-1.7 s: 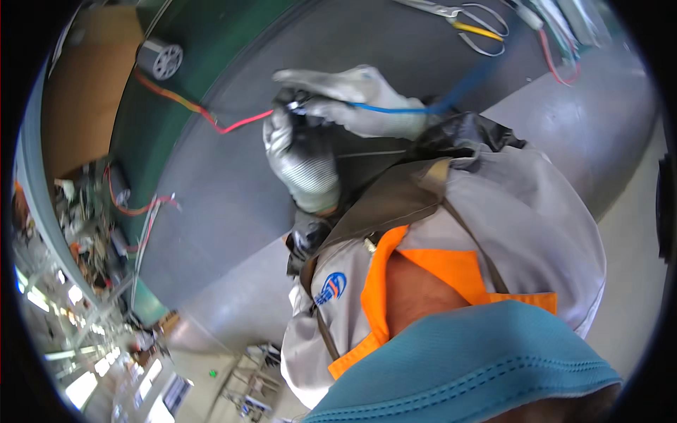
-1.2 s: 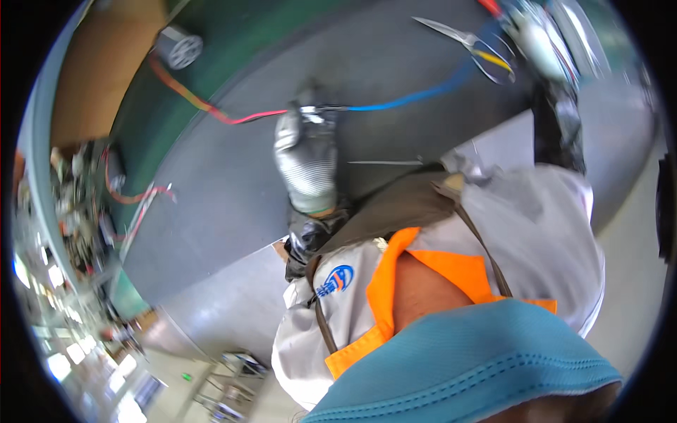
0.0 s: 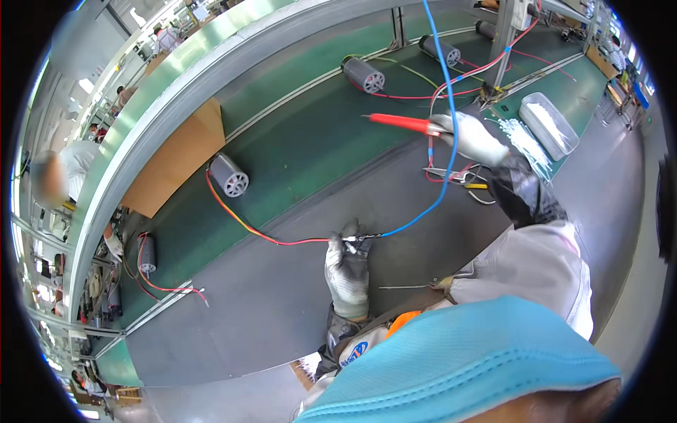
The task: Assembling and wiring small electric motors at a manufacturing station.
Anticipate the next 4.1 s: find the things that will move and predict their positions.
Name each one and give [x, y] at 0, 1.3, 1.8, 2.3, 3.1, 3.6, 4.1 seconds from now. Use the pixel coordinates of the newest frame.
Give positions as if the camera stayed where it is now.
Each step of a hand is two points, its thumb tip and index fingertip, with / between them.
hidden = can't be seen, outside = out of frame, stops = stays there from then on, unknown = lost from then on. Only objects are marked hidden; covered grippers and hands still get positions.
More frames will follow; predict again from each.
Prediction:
grey cylindrical motor with wires: [363, 75] [363, 75] [363, 75] hidden hidden [327, 100] [325, 113]
red and black motor leads: [277, 241] [234, 292] stops
blue test lead with clip: [428, 209] [482, 49] stops
red and white test probe: [415, 125] [455, 126] stops
left hand: [329, 240]/[347, 227] [252, 285]/[244, 271] [299, 247]/[296, 236] [381, 287]/[376, 261] [334, 391]/[329, 387] [320, 222]/[324, 214] [309, 146]/[307, 138]
right hand: [436, 136]/[431, 122] [517, 156]/[552, 77] [552, 98]/[562, 48] [407, 159]/[392, 106] [384, 213]/[363, 203] [344, 106]/[335, 89] [347, 114]/[343, 113]

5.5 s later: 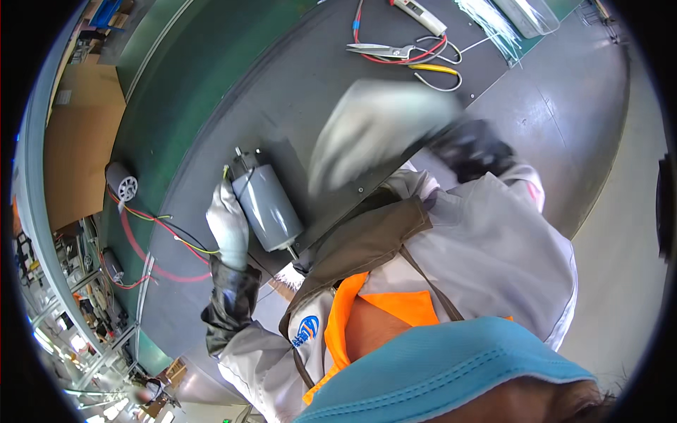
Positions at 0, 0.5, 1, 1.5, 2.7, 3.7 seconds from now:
grey cylindrical motor with wires: [267, 206] [287, 219] [283, 212] [283, 222] [303, 209] [308, 201]
white zip tie: hidden hidden [268, 206] [238, 198] [279, 157] [285, 148]
left hand: [223, 185]/[225, 183] [241, 196]/[243, 196] [233, 200]/[244, 218] [235, 206]/[255, 202] [259, 166]/[260, 161] [263, 183]/[245, 166]
right hand: [355, 172]/[333, 170] outside [287, 182]/[273, 176] [260, 199]/[245, 200] [276, 138]/[262, 122] [292, 124]/[289, 126]

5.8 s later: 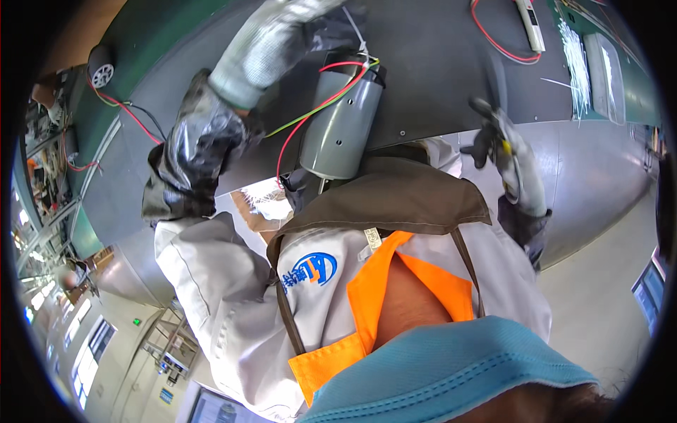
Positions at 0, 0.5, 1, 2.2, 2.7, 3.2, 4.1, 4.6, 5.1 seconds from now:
grey cylindrical motor with wires: [343, 122] [343, 122] [336, 111] hidden hidden outside stops
blue test lead with clip: hidden hidden hidden [344, 87] [423, 68] [413, 11] [384, 24] [476, 55] outside
red and white test probe: [530, 23] [530, 23] [530, 23] [530, 23] [530, 23] [530, 23] outside outside [527, 13]
scissors with yellow handle: [500, 127] [415, 98] [435, 38] stops
white zip tie: [360, 40] [353, 48] [351, 63] hidden hidden hidden hidden hidden hidden
left hand: [296, 11]/[327, 5] outside [323, 156]/[293, 100] [257, 95]/[272, 81] [286, 50]/[310, 41] [283, 57]/[301, 44] [294, 48]/[321, 39] [281, 51]/[314, 42] [302, 38]/[320, 46]
right hand: [479, 150]/[477, 102] [415, 119]/[424, 76] [356, 113]/[360, 118] [355, 110]/[346, 104] [350, 55]/[337, 12] [407, 31]/outside outside [522, 2]/outside [391, 97]/[366, 73]

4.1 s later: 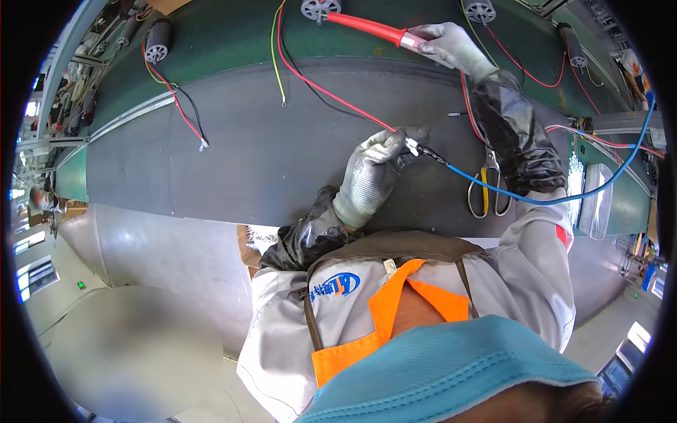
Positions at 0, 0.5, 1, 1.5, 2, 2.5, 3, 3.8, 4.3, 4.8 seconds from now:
grey cylindrical motor with wires: [479, 10] [479, 10] [466, 7] [455, 5] [447, 4] [417, 9] [381, 184] [343, 177] [355, 189] [363, 193]
blue test lead with clip: [518, 197] [534, 211] [559, 206] [602, 151] [624, 109] [624, 109] hidden hidden hidden hidden
red and white test probe: [391, 35] [536, 112] [550, 143] stops
scissors with yellow handle: [490, 174] [490, 174] [490, 174] [493, 142] [520, 149] [542, 156] stops
white zip tie: hidden hidden hidden hidden hidden hidden hidden hidden [567, 225] [595, 231]
left hand: [396, 135]/[413, 136] [385, 132]/[408, 135] [399, 127]/[405, 137] [333, 124]/[330, 114] [378, 47]/[381, 37] [341, 44]/[327, 22] [359, 143]/[363, 118] [319, 125]/[331, 143] [353, 133]/[343, 147] [358, 142]/[339, 169]
right hand: [414, 42]/[409, 32] [552, 144]/[556, 127] [450, 202]/[442, 179] [486, 160]/[490, 139] [460, 12]/[457, 8] [410, 44]/[389, 31] [392, 155]/[369, 135] [495, 210]/[489, 186] [578, 224]/[578, 231] [601, 237]/[600, 235]

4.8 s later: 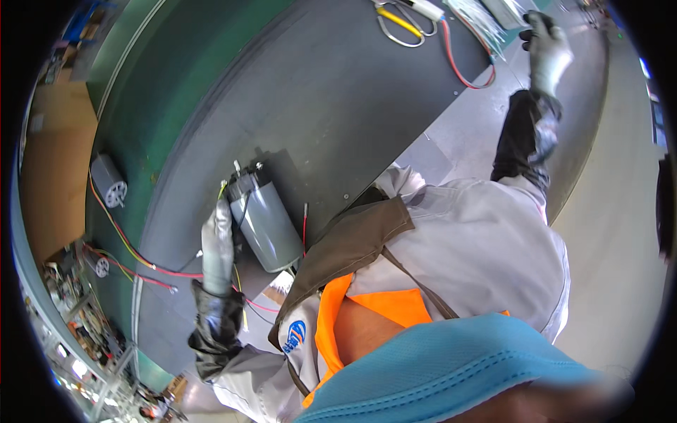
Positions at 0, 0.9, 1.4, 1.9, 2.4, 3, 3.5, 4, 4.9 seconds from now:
grey cylindrical motor with wires: [264, 222] [251, 235] [255, 234] [260, 229] [278, 221] [277, 209] [285, 213] [289, 216] [292, 208]
scissors with yellow handle: [397, 17] [397, 17] [397, 17] [397, 17] [397, 17] [397, 17] [397, 17] [397, 17] [387, 113]
white zip tie: [520, 15] [250, 209] [239, 197] [251, 165] [288, 162] [270, 136] [252, 135] [262, 158] [272, 126]
left hand: [219, 201]/[236, 224] [209, 221]/[232, 225] [225, 224]/[217, 199] [228, 191]/[227, 185] [250, 171]/[243, 159] [245, 188]/[226, 176] [265, 176]/[256, 173] [272, 200]/[269, 175] [209, 129]/[227, 115]
right hand: [532, 15]/[530, 13] [247, 222]/[234, 218] [249, 223]/[236, 230] [219, 176]/[198, 134] [252, 155]/[244, 148] [260, 108]/[264, 105] [228, 117]/[228, 121] [210, 139]/[210, 141] [403, 135]/[380, 96]

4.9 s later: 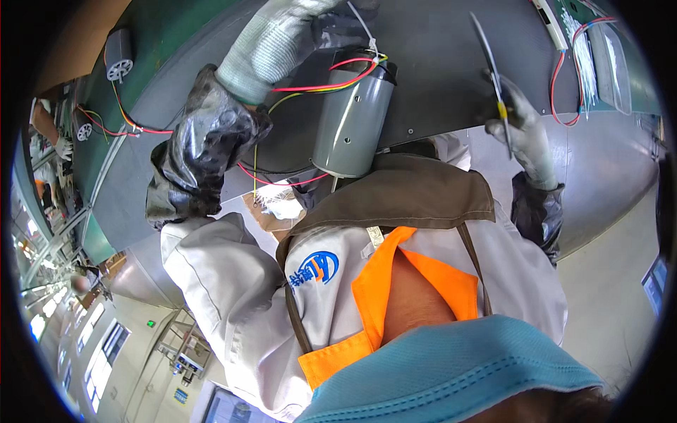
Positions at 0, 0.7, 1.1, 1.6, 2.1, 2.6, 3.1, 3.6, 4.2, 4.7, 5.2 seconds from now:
grey cylindrical motor with wires: [354, 118] [354, 118] [347, 102] outside stops
blue test lead with clip: hidden hidden hidden hidden [483, 24] [496, 96] [500, 91] [501, 101] [497, 103] [444, 65] [407, 42]
red and white test probe: [550, 23] [550, 23] [550, 23] [550, 23] [550, 23] [550, 23] [550, 23] [550, 23] [550, 23] [550, 23] outside
scissors with yellow handle: [497, 93] [458, 43] [449, 33] stops
white zip tie: [367, 34] [395, 54] [375, 53] hidden hidden hidden hidden hidden hidden hidden hidden
left hand: outside [242, 232]/[241, 217] [363, 146]/[339, 84] [195, 40]/[209, 29] [301, 193]/[312, 185] [283, 41]/[310, 34] [283, 34]/[311, 27] [292, 36]/[320, 28] [334, 48]/[340, 36] [294, 65]/[304, 56] [242, 74]/[256, 62]
right hand: [491, 122]/[489, 76] [485, 60]/[480, 39] [364, 96]/[365, 109] outside [386, 75]/[389, 74] [362, 60]/[337, 19] [376, 51]/[355, 5] [378, 57]/[359, 8] [388, 54]/[377, 13] [332, 60]/[325, 18] [526, 4]/outside

